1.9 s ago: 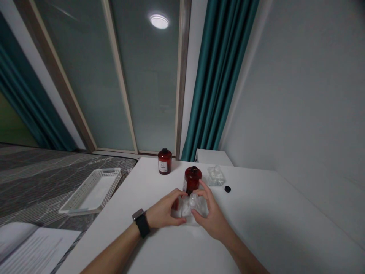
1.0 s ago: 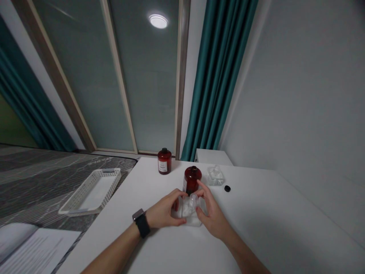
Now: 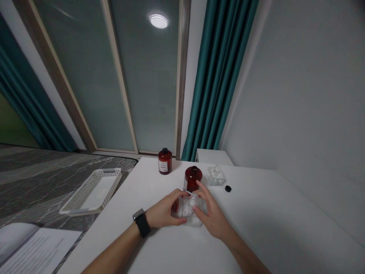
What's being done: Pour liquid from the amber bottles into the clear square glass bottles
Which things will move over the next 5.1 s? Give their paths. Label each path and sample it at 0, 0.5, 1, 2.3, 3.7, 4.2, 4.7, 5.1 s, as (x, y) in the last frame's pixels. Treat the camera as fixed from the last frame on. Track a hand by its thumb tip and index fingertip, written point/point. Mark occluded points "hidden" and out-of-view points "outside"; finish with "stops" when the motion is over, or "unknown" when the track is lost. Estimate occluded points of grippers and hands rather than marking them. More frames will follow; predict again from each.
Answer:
clear square glass bottle: (193, 212) (192, 210) (192, 210) (190, 218) stops
white pump top: (193, 199) (192, 198) (192, 198) (191, 207) (193, 213) stops
amber bottle with white label: (193, 180) (193, 180) (193, 180) (193, 180) (182, 186) stops
black screw cap: (228, 189) (228, 189) (228, 189) (228, 189) (229, 188) (218, 185) (191, 165) (183, 168)
left hand: (184, 222)/(189, 198) (185, 222)/(189, 197) (186, 222)/(187, 199) (180, 200)/(178, 205) (184, 188)/(180, 170) (184, 189)/(179, 170) (179, 192)/(179, 172) (179, 191)/(180, 172)
right hand: (194, 206)/(196, 182) (192, 206)/(193, 185) (193, 207)/(191, 188) (193, 220)/(190, 193) (227, 188)/(226, 181) (214, 185)/(212, 184) (190, 163)/(190, 165) (185, 168)/(186, 170)

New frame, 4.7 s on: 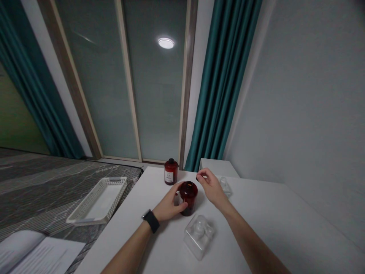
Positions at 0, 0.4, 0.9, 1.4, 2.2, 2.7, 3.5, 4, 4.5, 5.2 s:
black screw cap: (198, 177) (191, 181) (189, 184) (190, 184) stops
left hand: (186, 205)/(186, 183) (187, 204)/(187, 183) (188, 204)/(186, 184) (188, 204)/(186, 184) (188, 204)/(186, 185) (188, 204)/(187, 184) (189, 204)/(187, 184) (189, 205)/(186, 184) (189, 202)/(185, 183) (182, 192)/(185, 182)
right hand: (198, 176)/(197, 178) (193, 181)/(194, 182) (193, 184)/(189, 185) (202, 185)/(190, 183) (196, 183)/(188, 183) (196, 182)/(190, 180) (194, 185)/(188, 174) (194, 187)/(185, 181) (194, 186)/(189, 177) (195, 186)/(187, 178)

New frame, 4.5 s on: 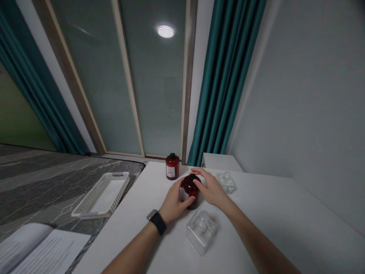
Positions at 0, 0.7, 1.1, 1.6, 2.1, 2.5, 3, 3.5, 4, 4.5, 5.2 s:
clear square glass bottle: (202, 232) (202, 232) (202, 232) (202, 232) (202, 232) (202, 232) (202, 232) (202, 232) (202, 232) (202, 232) (202, 218)
white pump top: (203, 223) (203, 223) (203, 223) (203, 223) (203, 223) (203, 223) (203, 223) (203, 223) (203, 223) (203, 223) (199, 202)
amber bottle with white label: (190, 193) (192, 193) (191, 193) (191, 192) (194, 195) (194, 191) (195, 192) (195, 193) (195, 190) (196, 186) (196, 186)
left hand: (192, 197)/(187, 177) (183, 187)/(187, 177) (196, 196)/(192, 175) (196, 195)/(190, 177) (189, 188)/(188, 179) (191, 188)/(189, 177) (194, 189)/(192, 177) (183, 182)/(187, 182) (186, 183)/(192, 180) (184, 183)/(186, 180) (186, 194)/(190, 194)
right hand: (196, 180)/(191, 172) (197, 181)/(189, 172) (195, 181)/(190, 177) (195, 181)/(191, 177) (200, 184)/(194, 179) (199, 180)/(192, 175) (198, 180)/(195, 178) (210, 188)/(203, 181) (208, 194)/(204, 182) (210, 194)/(207, 186) (203, 223)/(200, 197)

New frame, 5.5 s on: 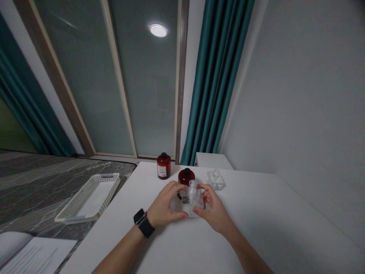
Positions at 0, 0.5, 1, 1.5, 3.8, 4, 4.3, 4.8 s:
clear square glass bottle: (193, 202) (185, 207) (188, 213) (182, 215) stops
white pump top: (193, 188) (186, 184) (189, 201) (179, 207) stops
amber bottle with white label: (164, 167) (164, 167) (164, 167) (164, 167) (144, 159) stops
left hand: (189, 216)/(187, 189) (181, 201)/(183, 186) (175, 221)/(184, 197) (164, 198)/(168, 180) (147, 170)/(142, 163) stops
right hand: (193, 208)/(197, 188) (195, 203)/(192, 190) (202, 192)/(197, 187) (197, 185)/(193, 179) (173, 174)/(175, 166) stops

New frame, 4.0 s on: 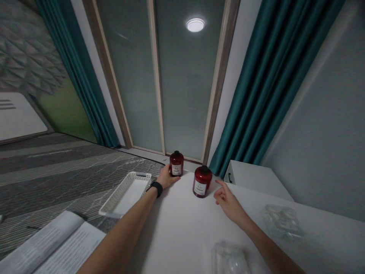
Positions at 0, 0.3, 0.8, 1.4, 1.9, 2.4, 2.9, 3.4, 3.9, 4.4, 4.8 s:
clear square glass bottle: (230, 261) (230, 261) (230, 261) (230, 261) (230, 261) (230, 261) (229, 267) (238, 249) (251, 232) (235, 205) (224, 197)
white pump top: (234, 265) (234, 265) (234, 265) (234, 265) (234, 265) (234, 265) (239, 263) (248, 237) (261, 223) (238, 196) (226, 186)
amber bottle with white label: (202, 183) (202, 183) (202, 183) (202, 183) (202, 183) (202, 181) (204, 184) (203, 202) (206, 207) (210, 223) (211, 224)
black screw cap: (205, 169) (205, 169) (205, 169) (205, 169) (205, 169) (203, 167) (205, 170) (205, 185) (208, 190) (212, 205) (212, 205)
left hand: (180, 178)/(176, 167) (178, 177)/(176, 166) (180, 177)/(177, 167) (179, 177)/(176, 168) (168, 177)/(166, 170) (206, 184)/(196, 166) (212, 185)/(204, 170) (211, 207)/(206, 184) (213, 214)/(209, 190) (219, 237)/(217, 205) (219, 236)/(217, 206)
right hand: (214, 194)/(215, 182) (215, 194)/(215, 182) (214, 194)/(215, 183) (215, 195)/(215, 183) (216, 196)/(214, 187) (251, 228)/(236, 222) outside/(236, 240) (248, 268)/(244, 226) (254, 244)/(259, 218) (233, 212)/(236, 198) (227, 209)/(225, 188)

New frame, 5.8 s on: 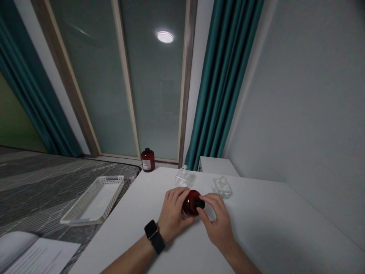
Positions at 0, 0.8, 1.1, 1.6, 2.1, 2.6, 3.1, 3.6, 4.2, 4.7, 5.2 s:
amber bottle with white label: (190, 204) (190, 207) (191, 205) (195, 209) (196, 209) (198, 212) (199, 213) (199, 213) (196, 209) (189, 207) (197, 209)
black screw cap: (200, 204) (200, 208) (198, 204) (203, 208) (202, 205) (202, 208) (203, 208) (204, 210) (212, 198) (216, 193) (214, 194)
left hand: (190, 213)/(191, 192) (189, 217)/(194, 194) (190, 216)/(192, 193) (197, 221)/(197, 195) (198, 220)/(196, 194) (197, 224)/(197, 196) (199, 225)/(198, 196) (198, 226)/(199, 197) (196, 222)/(195, 194) (193, 211)/(190, 189) (194, 202)/(198, 185)
right hand: (201, 207)/(199, 199) (202, 212)/(194, 204) (199, 211)/(201, 196) (206, 214)/(202, 196) (206, 210)/(205, 192) (199, 212)/(202, 192) (203, 210)/(206, 190) (203, 215)/(202, 194) (213, 204)/(213, 199) (212, 196)/(211, 190) (215, 197)/(217, 191)

